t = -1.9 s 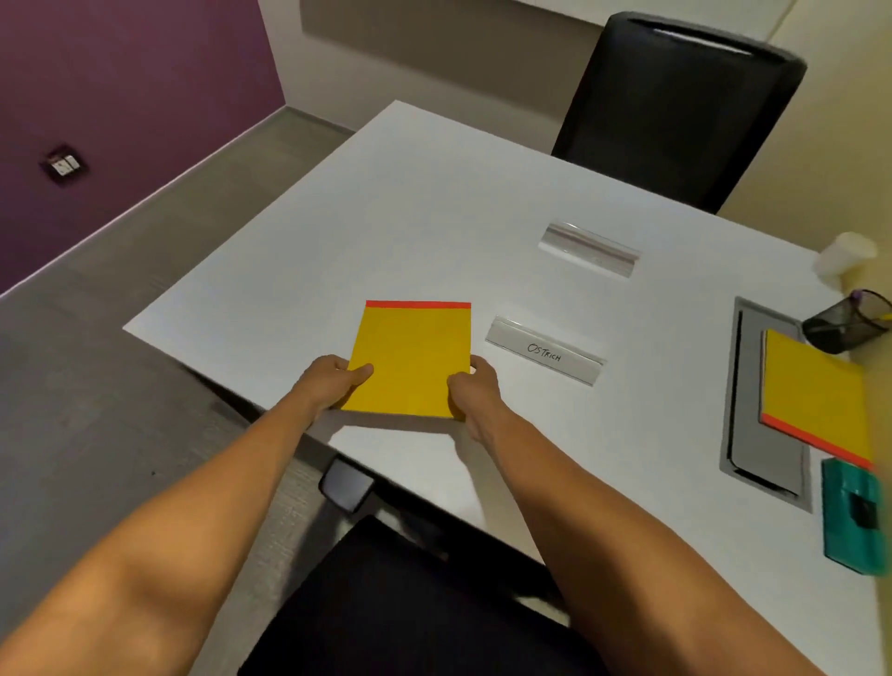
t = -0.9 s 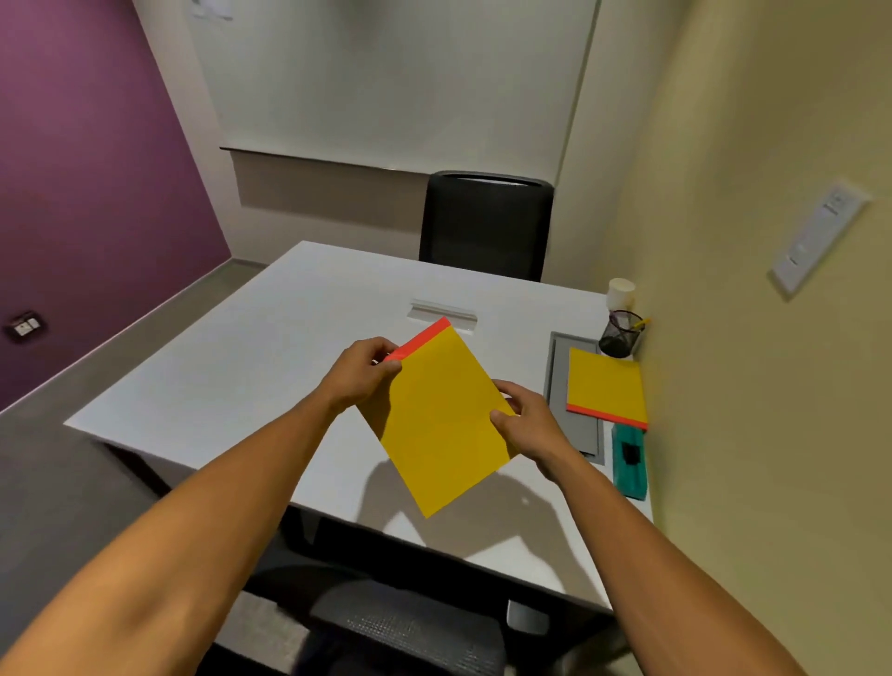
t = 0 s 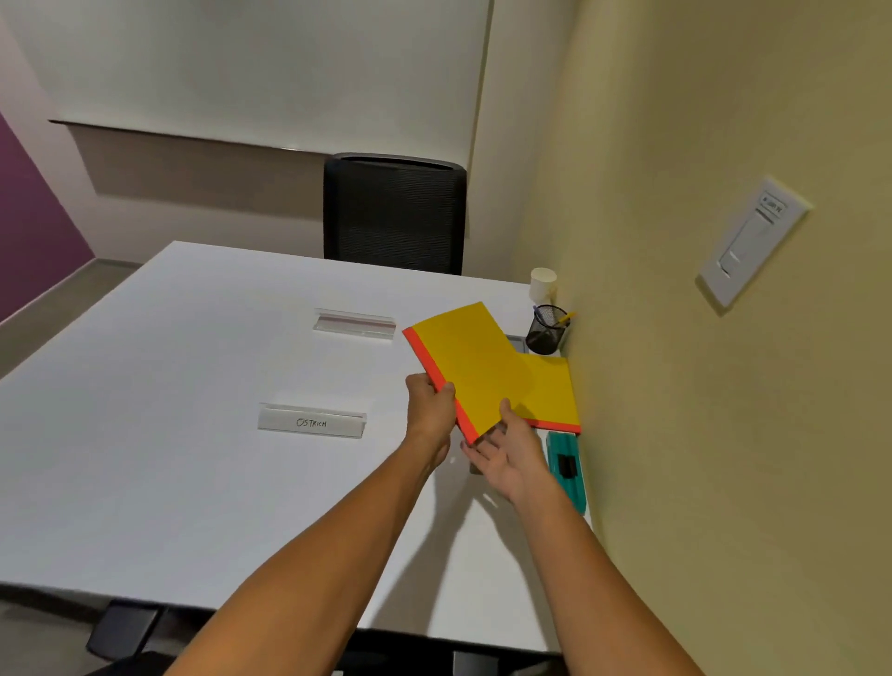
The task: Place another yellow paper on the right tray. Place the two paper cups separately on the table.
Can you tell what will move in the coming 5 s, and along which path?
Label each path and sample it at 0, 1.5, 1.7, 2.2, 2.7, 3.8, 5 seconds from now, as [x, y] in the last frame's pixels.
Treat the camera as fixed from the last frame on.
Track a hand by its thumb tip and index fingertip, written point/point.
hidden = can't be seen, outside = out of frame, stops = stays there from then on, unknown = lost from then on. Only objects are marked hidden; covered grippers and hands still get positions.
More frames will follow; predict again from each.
yellow notepad with red binding: [471, 365] [538, 377] [539, 377] [539, 373] [540, 380] hidden hidden
left hand: [448, 389]/[442, 381] [510, 408]/[498, 399] [509, 412]/[505, 407] [508, 417]/[511, 407] [465, 417]/[456, 400] outside unknown
right hand: [497, 401]/[482, 409] [551, 408]/[573, 400] [555, 411]/[581, 400] [548, 412]/[562, 400] [489, 428]/[507, 396] outside unknown

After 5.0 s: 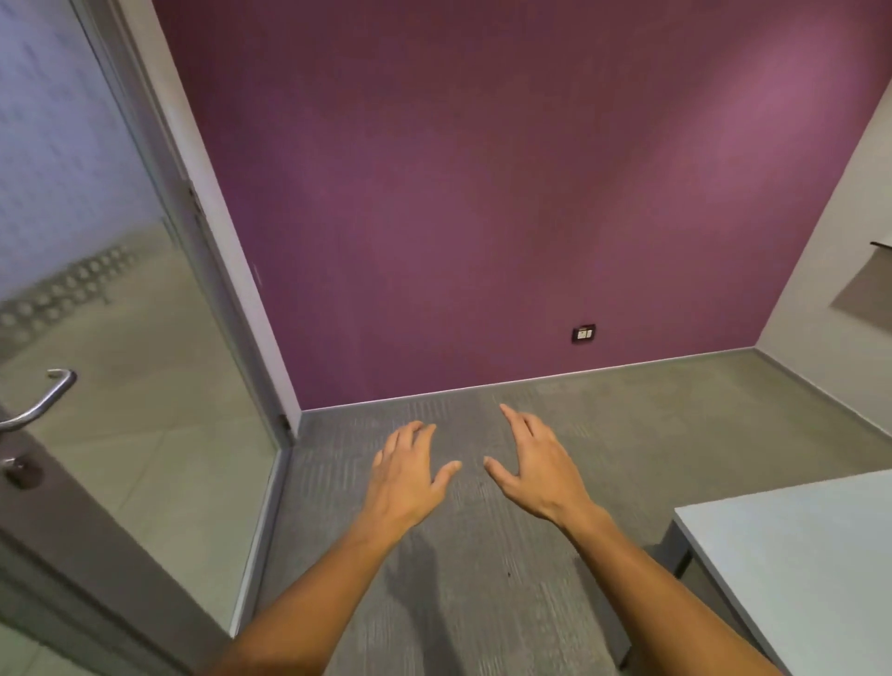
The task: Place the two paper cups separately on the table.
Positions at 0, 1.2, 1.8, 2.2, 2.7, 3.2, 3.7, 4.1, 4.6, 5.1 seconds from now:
left hand: [457, 457]/[431, 420] [560, 272]/[550, 253] [687, 255]/[679, 240] [751, 249]/[747, 236] [848, 243]/[851, 232] outside outside outside outside outside
right hand: [485, 454]/[506, 403] [573, 279]/[598, 265] [701, 258]/[731, 246] [763, 254]/[799, 248] [864, 252]/outside outside outside outside outside outside

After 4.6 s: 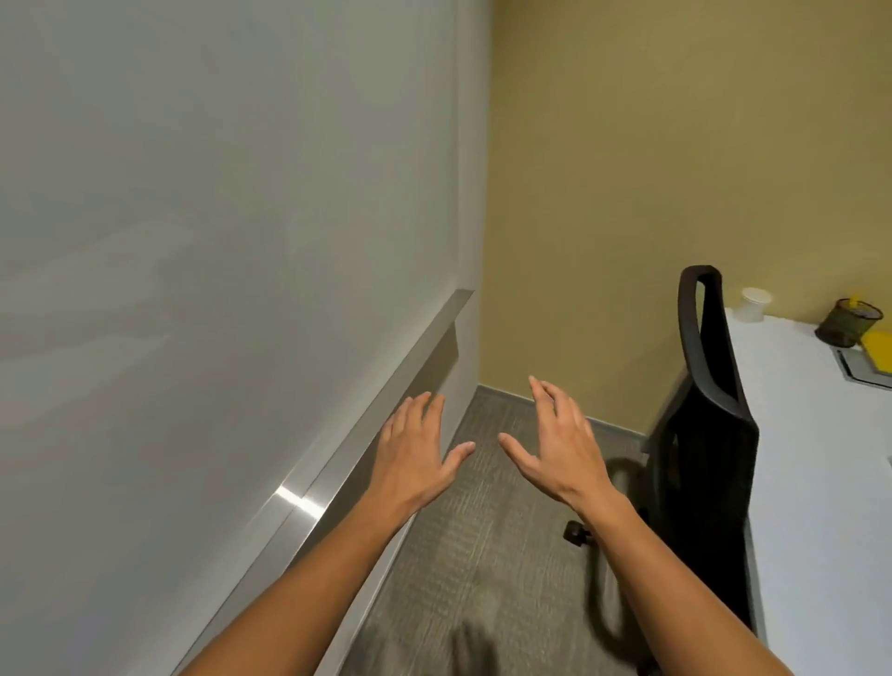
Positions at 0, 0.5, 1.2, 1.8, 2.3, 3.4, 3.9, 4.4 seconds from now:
white paper cup: [754, 300] [754, 300] [754, 300] [754, 300] [754, 300] hidden [809, 256] [812, 252]
white paper cup: [751, 308] [751, 308] [751, 308] [751, 308] [751, 308] hidden [808, 269] [802, 266]
left hand: [470, 442]/[435, 394] [548, 330]/[521, 299] [615, 242]/[605, 221] [719, 239]/[718, 218] [770, 250]/[786, 229] [766, 316]/[789, 309] [813, 264]/[833, 273] [815, 256]/[831, 264]
right hand: [500, 434]/[535, 378] [566, 330]/[600, 296] [634, 232]/[675, 210] [733, 245]/[777, 229] [776, 242]/[825, 234] [796, 280]/[848, 280] [785, 271]/[843, 272] [782, 262]/[826, 268]

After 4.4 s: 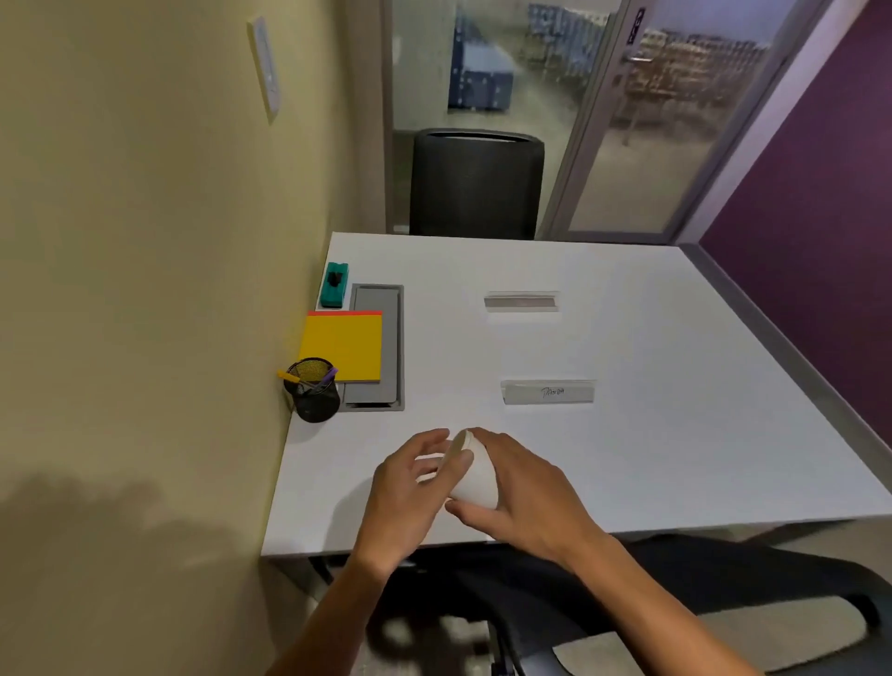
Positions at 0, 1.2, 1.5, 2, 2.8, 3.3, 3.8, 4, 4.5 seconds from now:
white paper cup: [461, 457] [837, 533] outside [853, 415] [758, 388] [671, 396] [641, 401] stops
white paper cup: [475, 474] outside outside outside outside outside [845, 371] [830, 367] [834, 366]
left hand: [464, 454]/[452, 430] [841, 554]/[741, 439] outside/[847, 425] [863, 445]/[809, 365] [768, 399]/[726, 362] [687, 399]/[640, 387] [656, 409]/[621, 395] [655, 410]/[617, 400] [676, 428]/[627, 415]
right hand: [449, 502]/[456, 438] outside outside outside outside outside [844, 382]/[823, 358] [830, 378]/[808, 355] [846, 375]/[806, 355]

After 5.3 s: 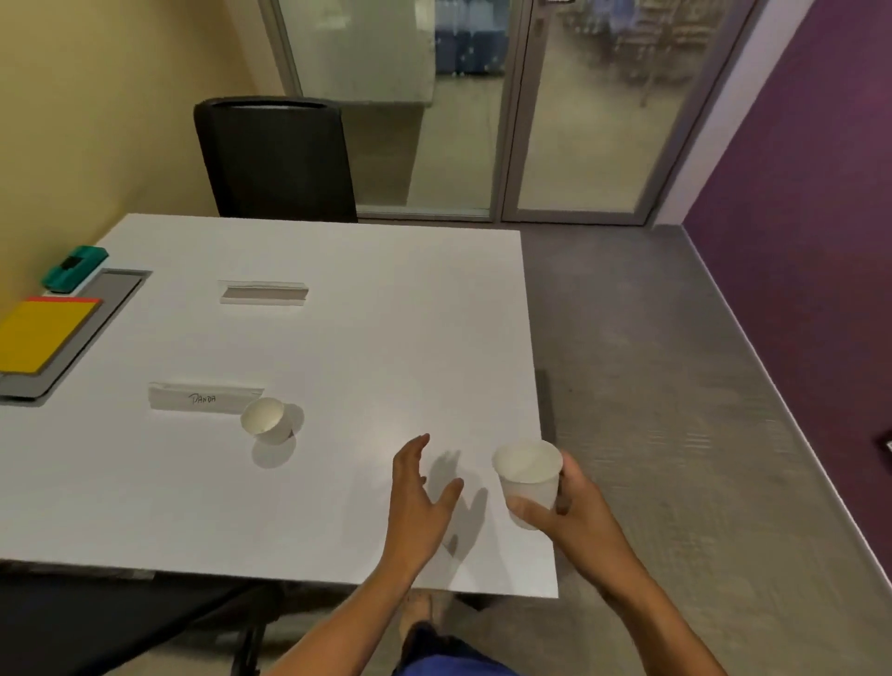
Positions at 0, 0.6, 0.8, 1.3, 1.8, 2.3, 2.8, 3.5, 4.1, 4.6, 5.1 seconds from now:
white paper cup: [530, 479] [882, 655] outside [846, 426] [760, 284] [734, 177] [639, 140] [526, 103] [470, 83] [410, 106] [358, 139]
left hand: [464, 480]/[430, 437] [684, 566]/[670, 515] [737, 552]/[720, 498] [728, 426]/[708, 385] [688, 308]/[666, 284] [677, 216]/[652, 204] [606, 176]/[577, 172] [507, 139]/[487, 137] [478, 112]/[453, 112] [424, 120]/[398, 117] [367, 144]/[342, 149]
right hand: [512, 502]/[532, 448] [836, 668]/[858, 605] outside [826, 445]/[833, 416] [740, 304]/[756, 278] [731, 190]/[719, 181] [640, 153]/[630, 140] [529, 113]/[516, 105] [479, 90]/[456, 90] [422, 117]/[398, 114] [370, 151]/[346, 148]

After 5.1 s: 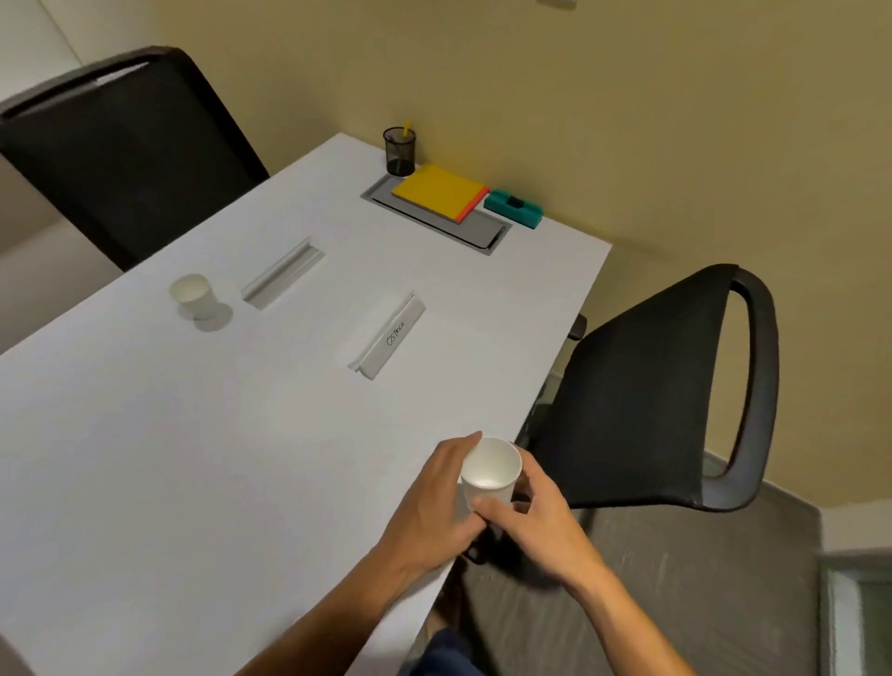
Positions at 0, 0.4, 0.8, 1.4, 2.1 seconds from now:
white paper cup: [491, 473] [414, 423] [357, 395] [361, 406] [358, 407]
left hand: [505, 503]/[484, 435] [429, 442]/[393, 388] [377, 417]/[341, 377] [372, 428]/[347, 388] [373, 447]/[324, 403]
right hand: [473, 499]/[488, 446] [445, 475]/[461, 431] [432, 464]/[441, 428] [441, 464]/[447, 429] [441, 468]/[447, 435]

